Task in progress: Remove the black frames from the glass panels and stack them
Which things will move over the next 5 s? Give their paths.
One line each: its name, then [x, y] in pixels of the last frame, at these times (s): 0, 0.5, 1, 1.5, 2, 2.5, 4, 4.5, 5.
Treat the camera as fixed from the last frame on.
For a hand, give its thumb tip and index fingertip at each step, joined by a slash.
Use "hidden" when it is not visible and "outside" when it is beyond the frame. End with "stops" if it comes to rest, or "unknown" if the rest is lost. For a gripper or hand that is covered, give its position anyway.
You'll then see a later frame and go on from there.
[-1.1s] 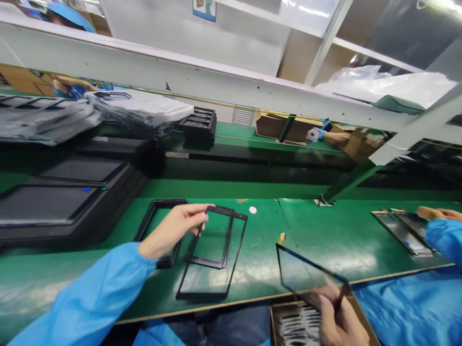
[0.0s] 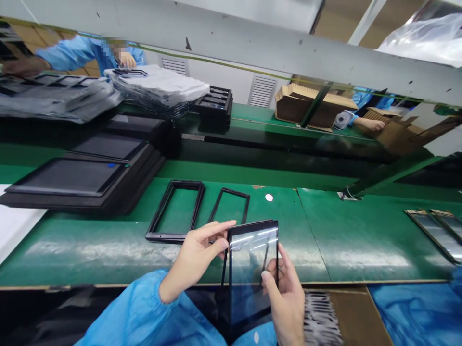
black-bordered glass panel: [253, 275] [253, 274] [253, 272] [251, 289] [251, 300] [250, 278] [239, 294] [250, 297] [256, 284]
thin black plastic frame: [247, 269] [251, 272] [252, 271] [251, 289] [251, 300] [250, 278] [239, 294] [250, 297] [256, 284]
left hand: [232, 239]/[236, 222] [233, 239]/[235, 220] [233, 238]/[235, 223] [232, 251]/[237, 236] [248, 274]/[262, 245] [232, 242]/[228, 234] [247, 253]/[254, 245] [242, 258]/[245, 247] [242, 255]/[241, 239]
right hand: [264, 269]/[278, 248] [263, 270]/[277, 247] [266, 269]/[280, 246] [283, 250]/[276, 246] [263, 258]/[258, 251] [298, 257]/[287, 261] [287, 261]/[271, 250] [286, 256]/[273, 269] [308, 253]/[292, 246]

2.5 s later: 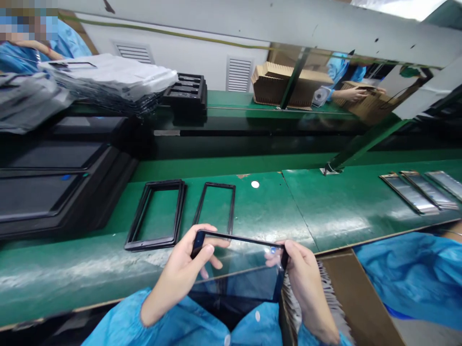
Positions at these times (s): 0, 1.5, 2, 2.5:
black-bordered glass panel: [238, 269] [227, 288] [239, 288] [244, 274]
thin black plastic frame: [238, 269] [227, 288] [239, 288] [244, 274]
left hand: [215, 238]/[212, 230] [231, 246]/[240, 235] [227, 252]/[232, 239] [226, 249]/[226, 232]
right hand: [284, 239]/[274, 244] [272, 245]/[257, 237] [271, 241]/[260, 256] [292, 233]/[278, 229]

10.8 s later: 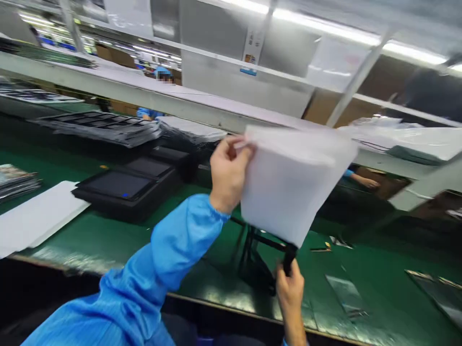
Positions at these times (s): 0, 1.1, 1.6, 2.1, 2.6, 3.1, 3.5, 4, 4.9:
bunch of black plastic frames: [267, 258] [263, 252] [263, 240] [249, 251] [230, 234] stops
thin black plastic frame: hidden hidden hidden hidden hidden [221, 233] [226, 227] [238, 264] [245, 294]
black-bordered glass panel: [345, 291] [345, 291] [345, 291] [345, 291] [345, 291] [343, 275] [325, 301] [305, 298] [251, 293]
right hand: [278, 258]/[281, 258] [277, 244]/[277, 247] [276, 236]/[277, 238] [249, 270]/[247, 268] [232, 244]/[231, 247] [319, 274]/[320, 265] [311, 323]/[310, 304] unknown

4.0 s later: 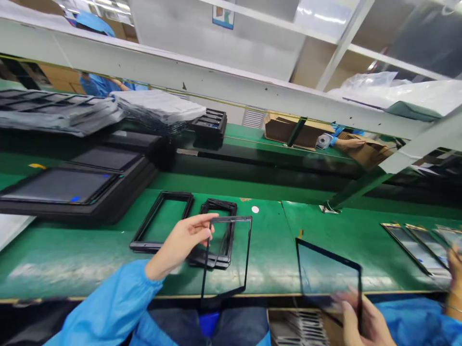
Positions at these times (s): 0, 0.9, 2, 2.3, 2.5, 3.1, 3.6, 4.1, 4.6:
thin black plastic frame: [227, 258] [237, 287] [239, 289] [235, 305] [233, 307] [227, 297] [228, 287] [218, 298] [216, 308]
black-bordered glass panel: [297, 274] [244, 292] [239, 291] [235, 304] [234, 304] [227, 296] [229, 286] [217, 297] [215, 306]
left hand: [215, 231]/[218, 216] [220, 256]/[225, 239] [220, 253]/[222, 235] [220, 265]/[223, 246] [214, 266]/[219, 249] [220, 271]/[226, 250] [212, 257]/[205, 248] [233, 274]/[245, 268] [225, 264]/[234, 250]

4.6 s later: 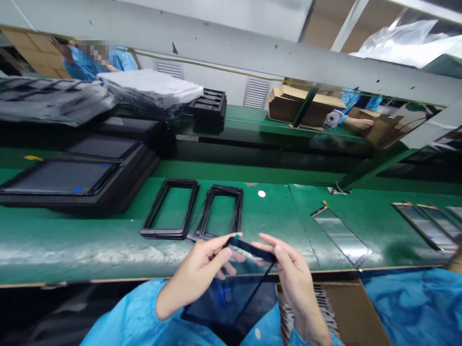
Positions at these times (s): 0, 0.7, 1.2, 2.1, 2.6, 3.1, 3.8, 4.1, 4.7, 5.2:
thin black plastic frame: [230, 288] [248, 290] [246, 267] [197, 227] [72, 142] [74, 140] [100, 144] stops
black-bordered glass panel: [230, 288] [248, 290] [246, 267] [197, 227] [72, 142] [74, 140] [100, 144] stops
thin black plastic frame: hidden hidden hidden hidden [219, 220] [219, 220] [219, 212] [238, 254] [244, 254] [249, 277]
black-bordered glass panel: [341, 236] [341, 236] [341, 236] [341, 236] [341, 232] [341, 230] hidden hidden [254, 283] [251, 287]
left hand: [235, 248]/[243, 233] [237, 265]/[241, 231] [221, 241]/[216, 228] [189, 231]/[188, 203] [113, 143]/[110, 135] [145, 150]/[144, 144] [212, 189]/[215, 178] [221, 216]/[224, 203] [224, 239]/[229, 221] [228, 246]/[232, 224]
right hand: [272, 245]/[257, 237] [253, 249]/[246, 266] [287, 250]/[280, 239] [253, 217]/[253, 207] unknown

